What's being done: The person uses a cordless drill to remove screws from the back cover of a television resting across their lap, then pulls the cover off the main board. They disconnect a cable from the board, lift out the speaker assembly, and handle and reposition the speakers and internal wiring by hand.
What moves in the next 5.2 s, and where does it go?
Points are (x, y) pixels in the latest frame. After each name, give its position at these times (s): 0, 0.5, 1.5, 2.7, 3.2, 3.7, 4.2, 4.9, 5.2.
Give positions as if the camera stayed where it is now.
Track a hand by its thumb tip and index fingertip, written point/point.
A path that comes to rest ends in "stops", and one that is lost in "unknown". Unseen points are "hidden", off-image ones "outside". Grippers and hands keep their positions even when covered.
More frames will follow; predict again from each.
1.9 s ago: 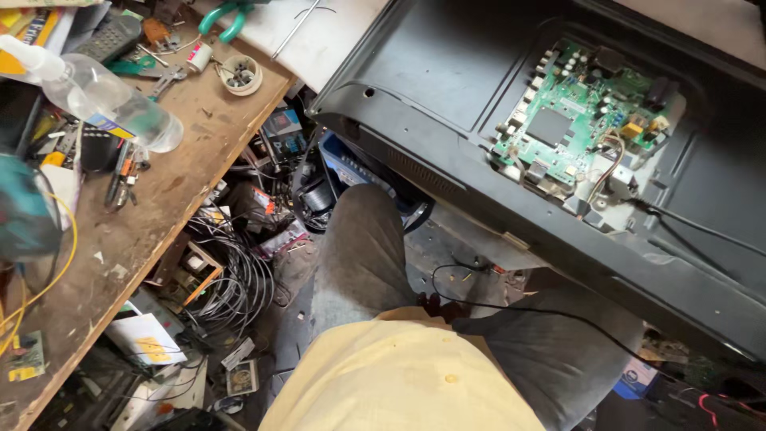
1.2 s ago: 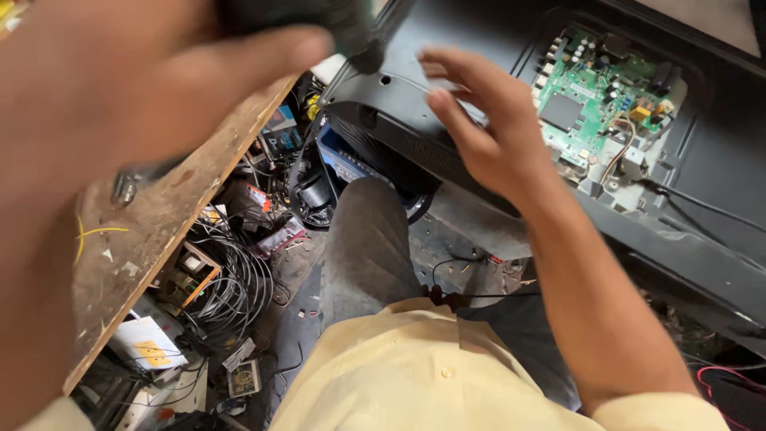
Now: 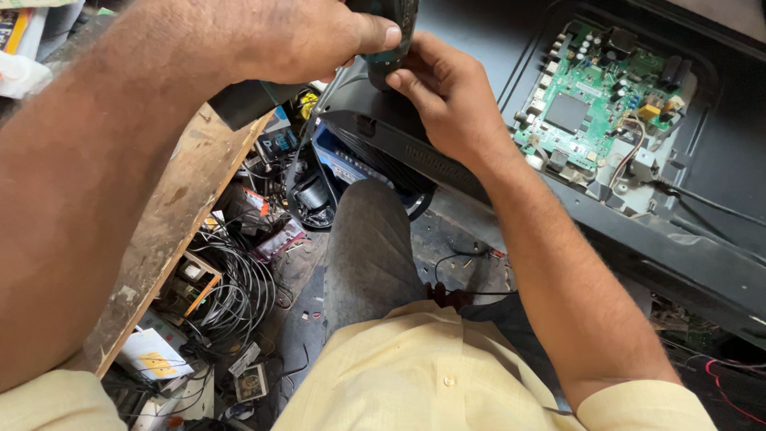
teal cordless drill: (378, 24) (380, 22) (380, 13) outside outside outside outside outside outside
left hand: (387, 37)/(338, 48) (377, 32)/(327, 43) (378, 28)/(326, 40) (600, 70)/(545, 76) outside outside outside outside outside
right hand: (385, 71)/(376, 34) (385, 68)/(376, 39) (384, 116)/(389, 53) (688, 177)/(669, 177) outside outside outside outside outside

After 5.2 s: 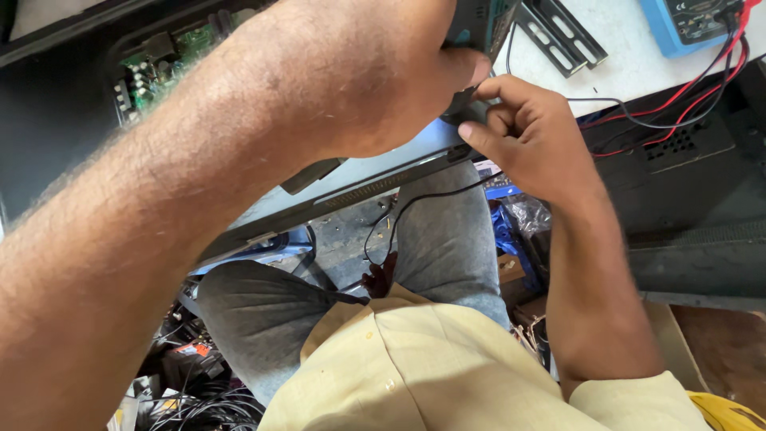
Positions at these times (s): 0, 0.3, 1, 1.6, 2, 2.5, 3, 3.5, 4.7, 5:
teal cordless drill: (479, 31) (484, 18) outside outside (606, 12) (609, 14) (604, 10) (621, 23) (600, 17) outside
left hand: (472, 70)/(453, 23) (466, 76)/(438, 30) (480, 33)/outside (570, 46)/outside (573, 83)/outside (572, 85)/outside (569, 78)/outside (573, 92)/outside (567, 82)/outside (577, 72)/outside
right hand: (467, 134)/(465, 107) (465, 133)/(465, 105) (461, 130)/(464, 100) (579, 64)/(557, 97) (588, 73)/(548, 121) (589, 78)/(543, 120) (587, 76)/(537, 115) (587, 89)/(538, 113) (544, 113)/(537, 133) (565, 115)/(526, 140)

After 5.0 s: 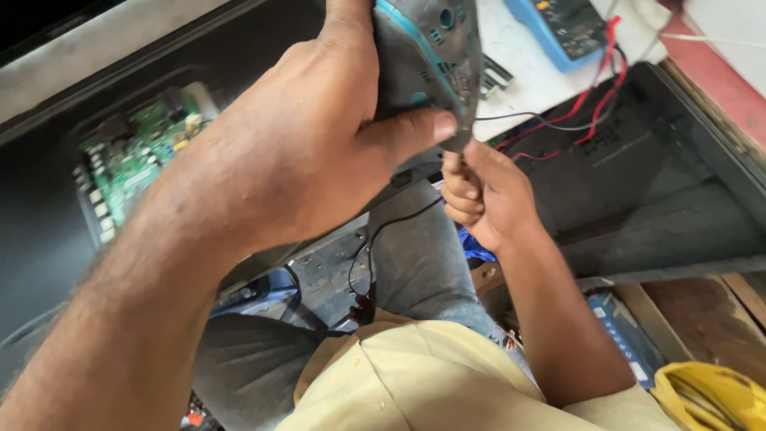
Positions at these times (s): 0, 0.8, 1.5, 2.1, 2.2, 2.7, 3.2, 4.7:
teal cordless drill: (425, 66) outside outside outside outside outside outside hidden
left hand: (432, 125)/outside outside outside outside outside outside outside outside
right hand: (474, 139)/(449, 164) outside outside outside outside outside outside outside

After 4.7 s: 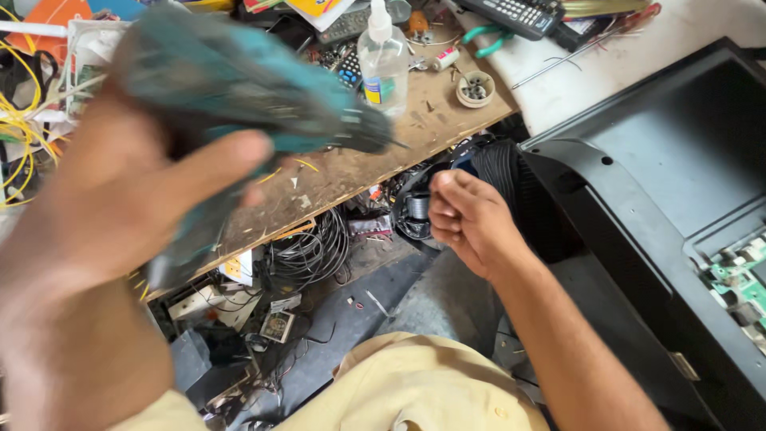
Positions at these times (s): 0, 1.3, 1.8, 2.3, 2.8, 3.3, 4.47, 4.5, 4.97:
teal cordless drill: (233, 96) (226, 103) (284, 125) (340, 154) stops
long black TV speaker cover: (706, 335) (706, 335) (706, 335) (706, 335) (724, 374) (727, 378) (716, 379) (715, 379) (737, 378)
left hand: (256, 151)/(251, 78) (216, 148)/(203, 82) (243, 154)/(273, 107) (473, 232)/(508, 176) (598, 259)/(658, 221) (604, 250)/(658, 226) (597, 245)/(635, 221) (598, 245)/(637, 222) (570, 225)/(636, 180)
right hand: (441, 179)/(440, 195) (502, 49)/(481, 16) (587, 244)/(591, 231) outside outside outside outside outside outside

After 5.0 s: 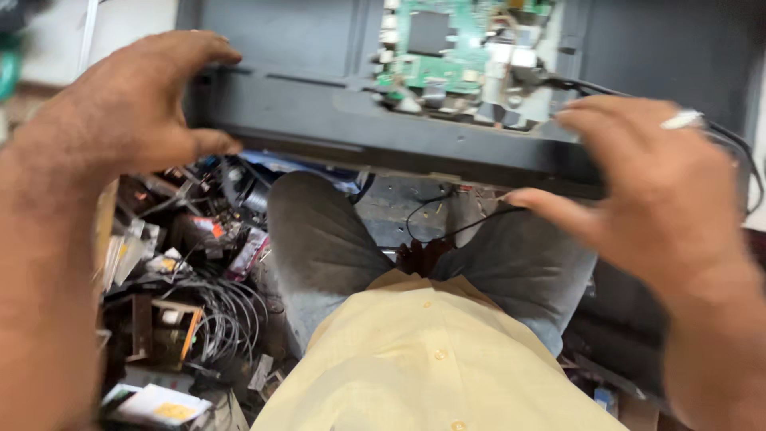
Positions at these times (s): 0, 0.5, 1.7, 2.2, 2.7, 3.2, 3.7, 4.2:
long black TV speaker cover: (449, 144) (470, 160) (454, 154) (469, 150) (490, 157) (448, 144) (449, 151) (456, 156)
left hand: (235, 152)/(232, 53) (228, 150)/(212, 74) unknown
right hand: (523, 196)/(572, 117) (271, 159)/(249, 75) (270, 149)/(234, 71) (271, 148)/(235, 72) (264, 154)/(231, 70) (624, 213)/(688, 129) (665, 217)/(681, 144) (665, 230)/(709, 156)

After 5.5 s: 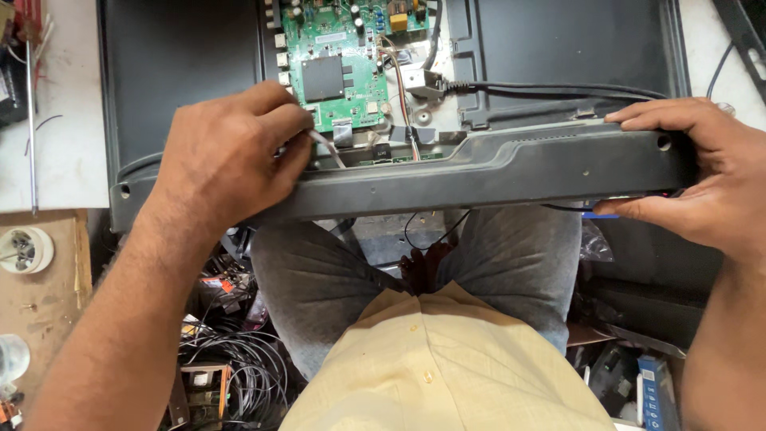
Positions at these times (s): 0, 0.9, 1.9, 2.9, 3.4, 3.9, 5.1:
long black TV speaker cover: (401, 189) (424, 187) (431, 184) (414, 187) (412, 186) (407, 185) (416, 185)
small piece of beige tape: hidden hidden hidden (399, 62) hidden hidden (192, 0)
left hand: (303, 139)/(303, 125) (425, 138)/(420, 136) (403, 141)/(403, 131) (413, 80)/(410, 53) (431, 69)/(446, 66) (252, 37)/(265, 13) (397, 108)/(375, 104)

